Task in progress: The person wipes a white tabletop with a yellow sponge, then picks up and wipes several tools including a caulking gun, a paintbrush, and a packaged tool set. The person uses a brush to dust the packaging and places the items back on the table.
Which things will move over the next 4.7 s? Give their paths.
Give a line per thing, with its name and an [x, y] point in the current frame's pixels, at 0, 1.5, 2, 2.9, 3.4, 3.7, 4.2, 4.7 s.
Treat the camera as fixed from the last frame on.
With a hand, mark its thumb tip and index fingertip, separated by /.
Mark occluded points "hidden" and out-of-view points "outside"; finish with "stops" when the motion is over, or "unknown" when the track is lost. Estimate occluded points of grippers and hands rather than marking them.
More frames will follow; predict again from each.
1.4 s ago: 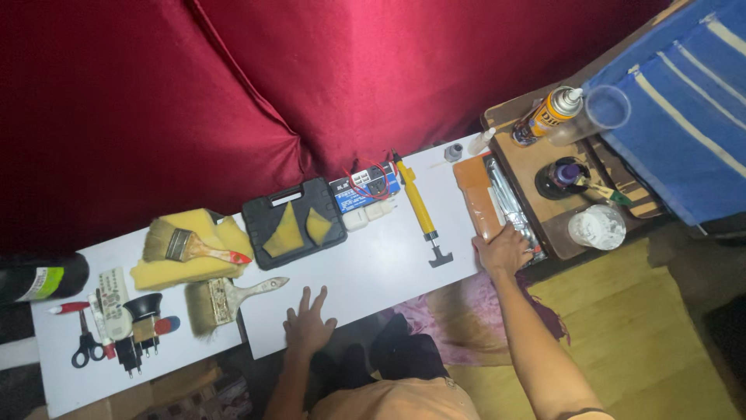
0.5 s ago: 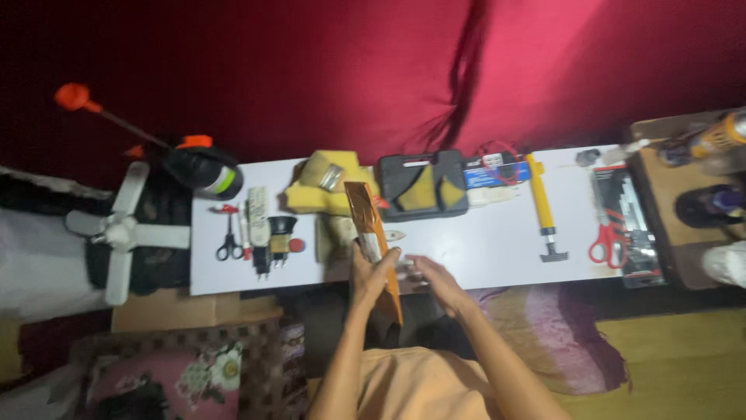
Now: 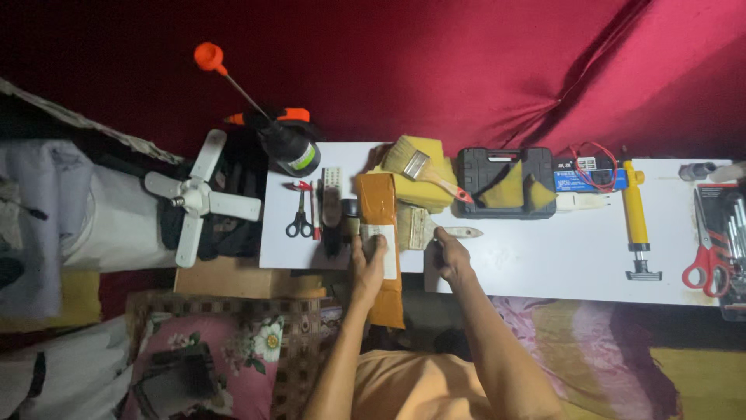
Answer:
orange flat parcel with white label: [380, 247] [617, 282] [659, 262] [684, 266] [676, 266] [674, 266] [681, 267] [697, 276]
wide white-handled paintbrush: [429, 230] outside outside outside outside outside outside outside
left hand: [380, 241]/[362, 233] [633, 272]/[618, 249] [678, 228]/[654, 221] [719, 235]/[700, 239] [709, 236]/[688, 239] [716, 238]/[693, 241] [728, 236]/[701, 241] outside/[722, 250]
right hand: [439, 229]/[434, 235] outside outside outside outside outside outside outside

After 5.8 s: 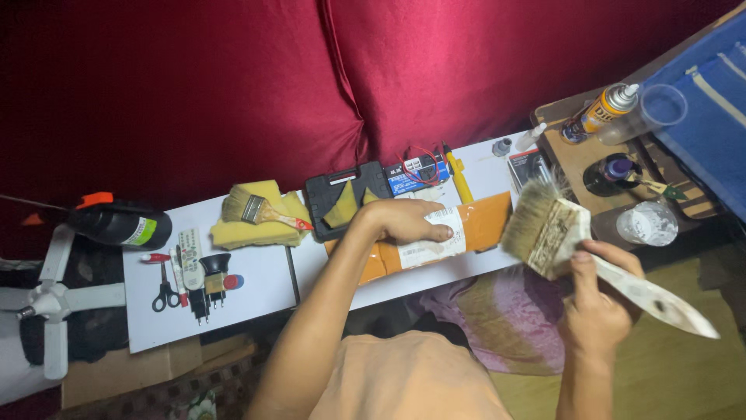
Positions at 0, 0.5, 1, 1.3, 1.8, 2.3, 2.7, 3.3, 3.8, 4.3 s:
orange flat parcel with white label: [428, 239] [420, 238] [426, 233] [437, 227] [434, 227] [439, 231] [434, 222] [423, 213] [434, 237] [420, 244]
wide white-handled paintbrush: [586, 251] [566, 231] [502, 253] [511, 249] [515, 261] [529, 240] [491, 261] [529, 256] [532, 231] [513, 239]
left hand: [451, 236]/[446, 219] [442, 240]/[440, 229] [443, 237]/[440, 206] [441, 226]/[436, 200] [433, 210]/[436, 191] [433, 213]/[460, 227] [423, 194]/[455, 204] [402, 192]/[429, 190] [421, 211]/[437, 206] [415, 234]/[433, 211]
right hand: [576, 254]/[587, 249] [550, 237]/[558, 232] [493, 260]/[498, 250] [496, 259]/[501, 251] [504, 270]/[507, 258] [517, 257]/[519, 245] [491, 279]/[489, 271] [512, 266]/[513, 259] [516, 249]/[519, 240] [501, 257]/[504, 245]

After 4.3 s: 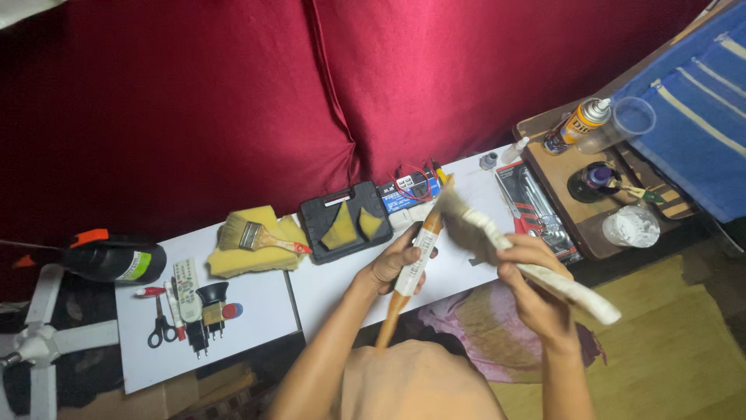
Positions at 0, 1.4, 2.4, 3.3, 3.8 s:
orange flat parcel with white label: [417, 259] [283, 256] [289, 267] [495, 210] [478, 199]
wide white-handled paintbrush: [511, 251] [385, 268] [363, 296] [351, 287] [351, 287]
left hand: [412, 249]/[427, 225] [280, 254]/[275, 235] [272, 259]/[281, 251] [440, 283]/[433, 252] [425, 286]/[419, 263]
right hand: [497, 268]/[500, 256] [398, 270]/[400, 261] [380, 280]/[386, 290] [512, 252]/[518, 246] [495, 237]/[507, 240]

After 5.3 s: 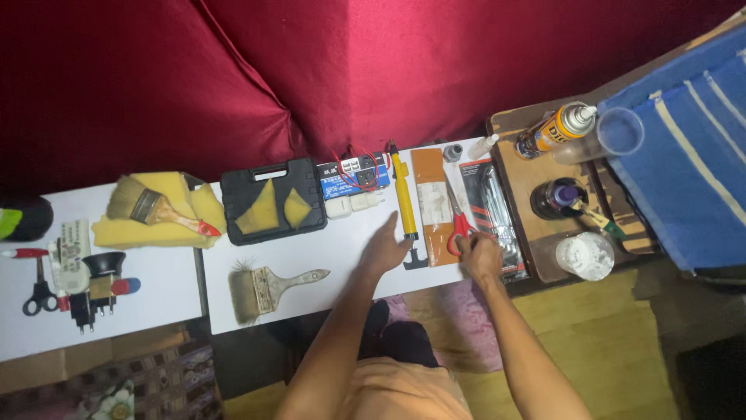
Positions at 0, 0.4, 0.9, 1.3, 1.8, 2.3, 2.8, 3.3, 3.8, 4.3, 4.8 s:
wide white-handled paintbrush: [273, 289] [273, 289] [273, 289] [273, 289] [273, 289] [273, 289] [273, 289] [273, 289] [273, 289] [289, 301] [276, 317]
red-handled scissors: [460, 223] [451, 219] [421, 218] [427, 224] stops
hex key set in blister pack: [493, 215] [493, 215] [493, 215] [487, 213] [481, 233] [479, 243] [487, 245] [490, 266] [315, 273] [196, 274] [265, 273]
left hand: [411, 242]/[392, 212] [399, 247]/[389, 216] [388, 265]/[379, 238] [383, 268]/[378, 239] [379, 270]/[375, 240] [379, 272]/[376, 242] [385, 269]/[382, 239] [455, 285]/[446, 267] [318, 269]/[319, 261] [199, 277]/[203, 271] [267, 274]/[267, 271]
right hand: [459, 239]/[469, 248] [452, 234]/[458, 242] [420, 235]/[432, 240] [478, 247]/[517, 231] [469, 257]/[505, 255] [493, 255]/[500, 253] [478, 267]/[508, 257] [498, 289]/[501, 283] [365, 291]/[367, 273] [308, 304]/[312, 289] [318, 345]/[329, 321]

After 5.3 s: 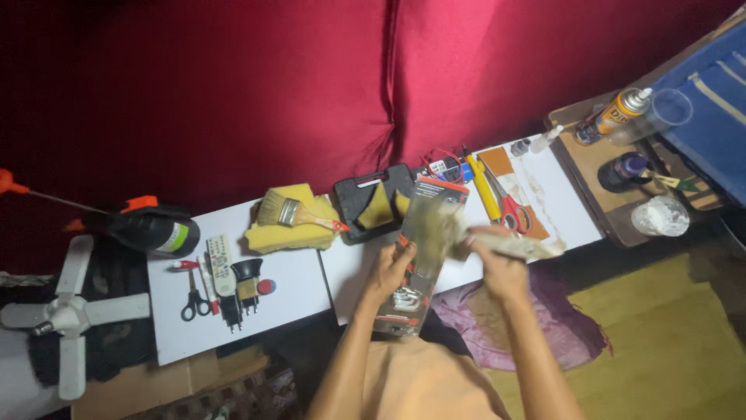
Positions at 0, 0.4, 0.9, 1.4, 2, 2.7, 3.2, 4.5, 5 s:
wide white-handled paintbrush: [479, 239] [511, 200] [463, 287] [453, 302] [503, 256] [493, 265] [499, 241] [459, 261] [456, 264]
hex key set in blister pack: [420, 255] [409, 247] [395, 227] [384, 211] [365, 220] [414, 239] [426, 247] [383, 222] [376, 212]
left hand: [413, 247]/[415, 256] [402, 239]/[397, 240] [387, 219]/[390, 226] [377, 207]/[376, 220] [355, 229]/[354, 221] [406, 235]/[396, 231] [391, 231]/[429, 230] [374, 212]/[398, 208] [380, 224]/[383, 211]
right hand: [472, 242]/[471, 233] [488, 213]/[488, 205] [466, 293]/[462, 287] [456, 307]/[452, 300] [489, 263]/[491, 258] [501, 269]/[502, 259] [495, 260]/[494, 249] [458, 269]/[455, 266] [454, 259]/[454, 258]

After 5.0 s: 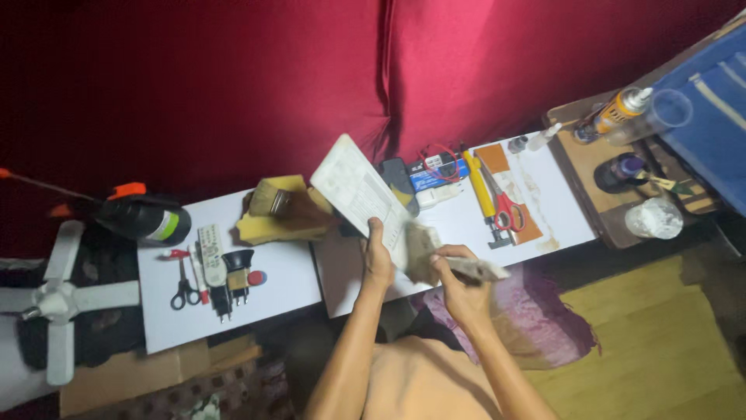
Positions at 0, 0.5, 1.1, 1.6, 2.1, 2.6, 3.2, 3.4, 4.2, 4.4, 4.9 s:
wide white-handled paintbrush: [448, 260] [448, 235] [458, 232] [421, 208] [446, 209] [422, 286] [419, 286] [441, 206] [414, 284] [416, 272] [429, 224]
hex key set in blister pack: [371, 207] [374, 209] [380, 222] [398, 235] [403, 237] [383, 223] [389, 224] [401, 242] [384, 223] [387, 218] [396, 231]
left hand: [373, 219]/[377, 206] [382, 225]/[383, 211] [355, 237]/[370, 217] [362, 230]/[376, 217] [374, 213]/[393, 208] [338, 199]/[390, 196] [356, 201]/[401, 201] [374, 213]/[409, 220] [353, 195]/[392, 196] [356, 193]/[398, 197] [373, 205]/[412, 219]
right hand: [445, 256]/[446, 255] [454, 238]/[455, 235] [450, 223]/[452, 219] [426, 208]/[431, 199] [441, 233]/[437, 223] [439, 306]/[427, 298] [432, 298]/[419, 293] [442, 224]/[435, 215] [424, 295]/[412, 290] [426, 281]/[410, 276] [445, 233]/[421, 229]

